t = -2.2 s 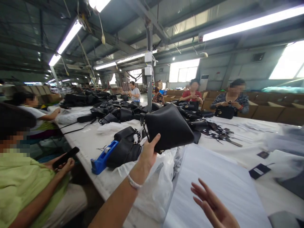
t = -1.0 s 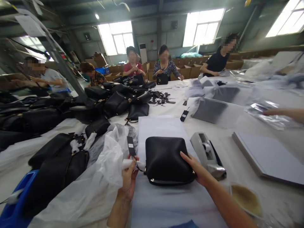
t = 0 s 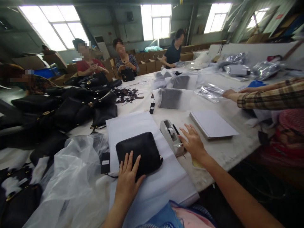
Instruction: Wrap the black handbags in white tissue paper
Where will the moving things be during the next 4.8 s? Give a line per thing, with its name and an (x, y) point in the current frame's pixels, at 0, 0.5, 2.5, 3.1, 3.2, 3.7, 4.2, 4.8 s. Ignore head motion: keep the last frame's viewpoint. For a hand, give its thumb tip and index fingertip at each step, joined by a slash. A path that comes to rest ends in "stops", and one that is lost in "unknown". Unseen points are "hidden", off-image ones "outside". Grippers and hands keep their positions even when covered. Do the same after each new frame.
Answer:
white tissue paper sheet: (145, 168) (145, 168) (134, 142) (139, 148) (139, 148) (138, 150) (141, 154) (138, 158)
left hand: (142, 172)/(140, 155) (141, 170)/(140, 155) (133, 162)/(131, 150) (125, 158)/(132, 153) (126, 165)/(132, 159) (134, 170)/(134, 158) (142, 178)/(141, 163) (138, 173)/(138, 159)
right hand: (179, 135)/(179, 128) (176, 126)/(175, 123) (134, 119)/(133, 120) (149, 154)/(139, 148) (148, 158)/(137, 151) (151, 162)/(141, 162) (165, 211)/(158, 194) (156, 183)/(157, 184)

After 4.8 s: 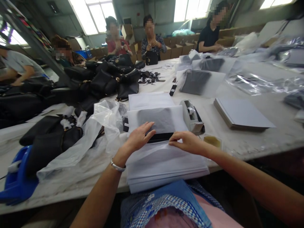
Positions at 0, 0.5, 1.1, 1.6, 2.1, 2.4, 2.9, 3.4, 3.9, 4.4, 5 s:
strip of clear tape: hidden hidden hidden hidden hidden hidden (199, 124) (199, 130) (196, 133) (199, 132) (179, 140)
left hand: (155, 131)/(155, 123) (151, 129)/(152, 129) (149, 125)/(149, 125) (154, 126)/(158, 122) (155, 129)/(159, 122) (155, 129)/(159, 122) (155, 130)/(158, 123) (155, 130)/(158, 122) (155, 130)/(158, 122) (155, 130)/(158, 122) (158, 128)/(159, 129)
right hand: (170, 143)/(169, 145) (162, 127)/(162, 121) (165, 121)/(164, 122) (163, 118)/(164, 118) (201, 115)/(200, 116) (194, 114)/(193, 116) (203, 126)/(202, 126) (203, 132)/(201, 134) (200, 132)/(198, 136) (200, 131)/(201, 136) (180, 140)/(180, 143)

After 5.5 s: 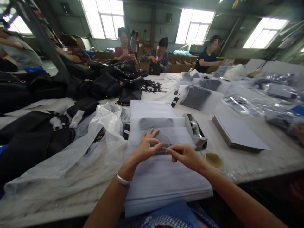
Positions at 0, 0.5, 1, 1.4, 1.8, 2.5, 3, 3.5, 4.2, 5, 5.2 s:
strip of clear tape: (165, 149) (164, 151) (167, 153) (172, 153) (167, 150) (165, 150) (166, 146) (164, 134) (166, 130) (167, 127) (169, 126)
left hand: (164, 144)/(163, 149) (163, 147)/(163, 151) (162, 150)/(162, 154) (161, 149)/(161, 153) (161, 149)/(161, 153) (162, 149)/(162, 151) (162, 145)/(163, 144) (158, 142)/(160, 134) (156, 141)/(154, 127) (155, 142)/(156, 129) (155, 142)/(156, 130)
right hand: (167, 150)/(167, 156) (172, 153)/(166, 153) (179, 155)/(175, 152) (188, 157)/(184, 152) (170, 159)/(166, 149) (167, 153)/(165, 152) unknown

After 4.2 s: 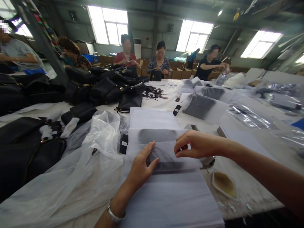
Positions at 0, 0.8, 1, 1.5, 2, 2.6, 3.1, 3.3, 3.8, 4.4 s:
strip of clear tape: (172, 154) (171, 143) stops
strip of clear tape: hidden hidden hidden hidden hidden (211, 164) (218, 166) (211, 162) (151, 145) (152, 141)
left hand: (157, 159)/(155, 142) (157, 160)/(157, 144) (157, 160)/(157, 145) (156, 158)/(158, 146) (155, 158)/(153, 143) (155, 159)/(153, 143) (155, 158)/(153, 143) (155, 158)/(153, 143) (147, 150)/(147, 138) (148, 152)/(148, 139)
right hand: (178, 155)/(176, 157) (170, 144)/(170, 141) (170, 143)/(169, 137) (196, 129)/(195, 126) (205, 147)/(202, 148) (219, 168)/(213, 166) (226, 169)/(219, 167) (221, 166)/(211, 165) (155, 149)/(158, 148) (155, 138)/(159, 130)

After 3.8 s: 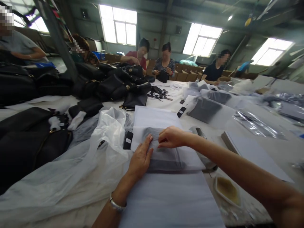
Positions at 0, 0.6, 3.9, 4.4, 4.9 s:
black leather handbag: (31, 154) (31, 154) (29, 155) (26, 148) (26, 112)
left hand: (152, 149)/(152, 137) (152, 151)/(153, 138) (45, 175)/(37, 149) (22, 169)/(22, 150) outside
right hand: (160, 148)/(163, 147) (160, 138)/(164, 130) unknown

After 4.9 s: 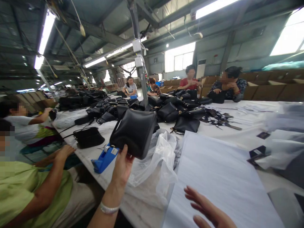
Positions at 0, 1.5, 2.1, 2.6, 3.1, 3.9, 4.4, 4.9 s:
black leather handbag: (134, 132) (224, 199) (223, 194) stops
white tissue paper sheet: (219, 184) (219, 184) (219, 184) (219, 184) (219, 184) (210, 175) (216, 158) (223, 172)
left hand: (127, 146)/(127, 142) (174, 174)/(173, 167) (171, 177)/(181, 170) (195, 182)/(199, 169) (213, 211)/(233, 196) (209, 196)/(225, 191) (209, 161)/(215, 146) (210, 166)/(216, 168)

